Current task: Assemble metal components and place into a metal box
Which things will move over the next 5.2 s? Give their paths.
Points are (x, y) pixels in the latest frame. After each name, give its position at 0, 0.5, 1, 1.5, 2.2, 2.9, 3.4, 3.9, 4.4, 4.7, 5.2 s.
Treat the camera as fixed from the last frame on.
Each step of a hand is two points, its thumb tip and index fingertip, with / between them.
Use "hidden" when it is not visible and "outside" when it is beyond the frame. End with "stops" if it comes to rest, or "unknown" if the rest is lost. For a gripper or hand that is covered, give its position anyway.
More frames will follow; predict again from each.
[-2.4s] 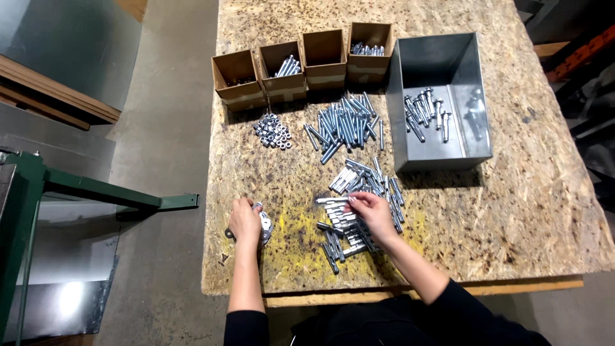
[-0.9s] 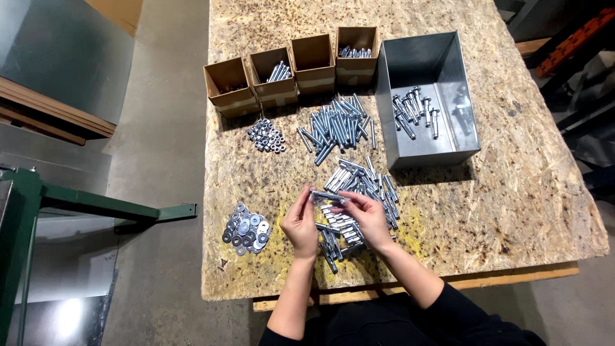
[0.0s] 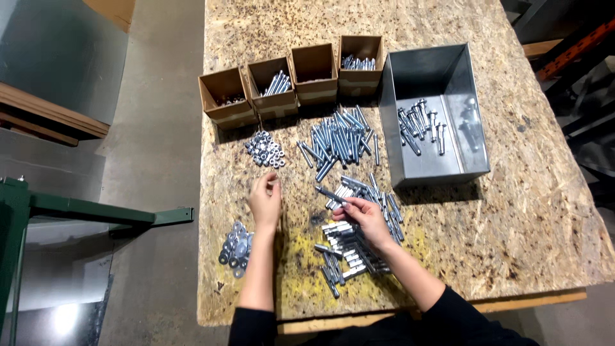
steel anchor bolt with sleeve: (332, 196) (334, 185) (335, 197) (334, 239) (351, 254) (354, 250) (355, 249) (351, 246) (382, 227) (441, 141) (439, 131)
steel hex nut: hidden hidden (314, 195) (313, 235) (328, 253) (330, 248) (332, 246) hidden hidden hidden hidden
left hand: (277, 183)/(276, 175) (283, 168)/(281, 164) (319, 200)/(315, 190) (316, 238)/(314, 239) (327, 255)/(330, 243) (327, 252)/(326, 236) (333, 247)/(335, 254) (332, 242)/(332, 252) (372, 228)/(368, 231) (342, 216)/(351, 219) (320, 210)/(328, 213)
right hand: (345, 204)/(339, 200) (350, 193)/(344, 187) (352, 203)/(345, 195) (349, 245)/(340, 235) (366, 257)/(358, 251) (374, 252)/(366, 246) (372, 252)/(364, 244) (365, 253)/(358, 249) (393, 243)/(387, 237) (439, 153)/(437, 158) (435, 145)/(430, 153)

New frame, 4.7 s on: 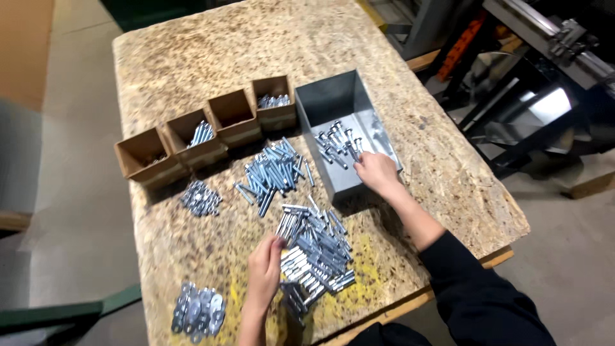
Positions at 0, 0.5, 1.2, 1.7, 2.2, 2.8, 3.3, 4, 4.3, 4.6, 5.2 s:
steel anchor bolt: (244, 194) (244, 194) (244, 194) (244, 194) (240, 192) (272, 210) (304, 229) (317, 240) (304, 254) (296, 269) (280, 284)
steel expansion sleeve: hidden hidden hidden hidden hidden hidden hidden (268, 237) (272, 269) (266, 290) (276, 288)
left hand: (282, 245)/(292, 245) (265, 245)/(274, 245) (267, 249)/(274, 250) (242, 239)/(242, 235) (248, 197)/(239, 202) (249, 211)/(246, 214) (280, 225)/(280, 223) (275, 249)/(270, 253) (276, 281)/(270, 269) (259, 297)/(262, 288) (282, 288)/(276, 277)
right hand: (357, 164)/(358, 169) (358, 157)/(356, 165) (348, 156)/(359, 157) (296, 212)/(292, 209) (279, 221)/(275, 219) (285, 220)/(279, 208) (319, 223)/(312, 220) (336, 238)/(330, 233) (324, 250)/(317, 244) (317, 260)/(309, 255) (291, 285)/(280, 273)

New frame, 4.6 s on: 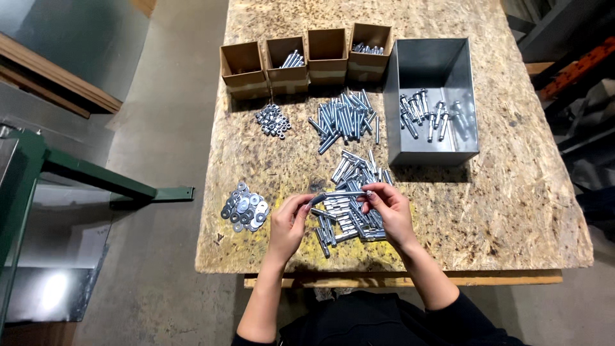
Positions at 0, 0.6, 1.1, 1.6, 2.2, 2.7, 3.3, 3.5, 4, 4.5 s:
steel anchor bolt: (347, 194) (328, 203) (335, 189) (330, 189) (326, 192) (334, 179) (330, 154) (330, 149) (328, 153) (325, 173)
steel expansion sleeve: (316, 200) (323, 204) (333, 190) (329, 190) (326, 193) (334, 180) (330, 156) (330, 151) (329, 155) (325, 174)
flat steel washer: hidden hidden hidden (256, 201) (305, 191) (317, 176) hidden hidden hidden hidden
steel hex nut: hidden hidden hidden hidden hidden hidden hidden hidden (295, 147) (303, 176)
left hand: (309, 203)/(314, 197) (329, 207)/(327, 195) (262, 208)/(255, 202) (266, 206)/(262, 207) (303, 199)/(302, 195) (316, 186)/(315, 177) (285, 144)/(281, 132) (287, 141)/(284, 133) (298, 150)/(297, 145) (305, 177)/(303, 171)
right hand: (370, 193)/(364, 187) (339, 206)/(331, 193) (352, 189)/(344, 185) (347, 190)/(338, 185) (342, 195)/(335, 189) (346, 184)/(341, 176) (343, 160)/(338, 155) (342, 155)/(337, 150) (341, 159)/(336, 154) (343, 177)/(335, 169)

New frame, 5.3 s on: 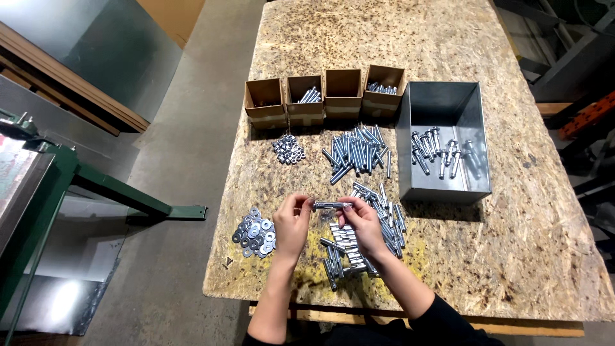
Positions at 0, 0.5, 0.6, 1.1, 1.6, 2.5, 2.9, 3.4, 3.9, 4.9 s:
steel anchor bolt: (332, 205) (344, 205) (344, 205) (356, 212) (351, 219) (449, 155) hidden hidden hidden (441, 167)
steel expansion sleeve: (332, 205) (344, 204) (344, 205) (356, 212) (352, 218) hidden hidden hidden hidden (441, 167)
steel anchor bolt: (331, 159) (331, 159) (331, 159) (331, 159) (331, 159) (331, 159) (331, 159) (331, 159) (340, 174) (368, 215)
steel hex nut: (312, 205) (326, 204) (324, 205) hidden hidden hidden hidden hidden hidden hidden
left hand: (311, 200)/(311, 197) (325, 207)/(326, 200) (326, 206)/(324, 194) (338, 208)/(341, 220) (338, 210)/(335, 223) (307, 200)/(311, 204) (313, 208)/(316, 211) (313, 200)/(316, 200) (278, 212)/(278, 208) (326, 228)/(322, 222)
right hand: (344, 206)/(338, 200) (359, 208)/(354, 200) (362, 208)/(357, 199) (374, 214)/(367, 207) (365, 223)/(359, 224) (438, 166)/(439, 171) (434, 170)/(441, 166) (339, 156)/(339, 151) (326, 158)/(326, 154) (383, 220)/(385, 215)

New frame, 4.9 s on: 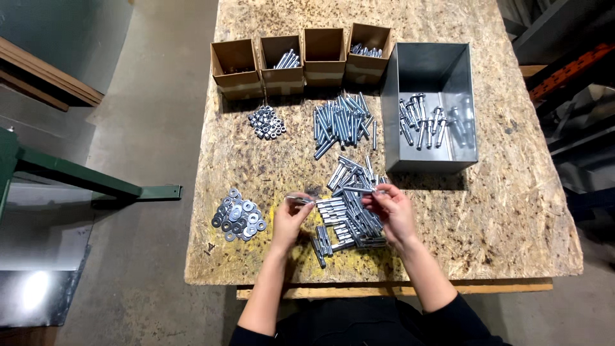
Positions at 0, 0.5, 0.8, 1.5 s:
steel anchor bolt: (359, 190) (349, 205) (341, 215) (339, 211)
steel expansion sleeve: (301, 200) (311, 208) (336, 217) (338, 212)
left hand: (316, 206)/(311, 200) (322, 209)/(317, 202) (354, 223)/(347, 214) (264, 229)/(260, 220)
right hand: (375, 195)/(377, 189) (368, 206)/(365, 200) (356, 215)/(347, 205) (358, 213)/(351, 206)

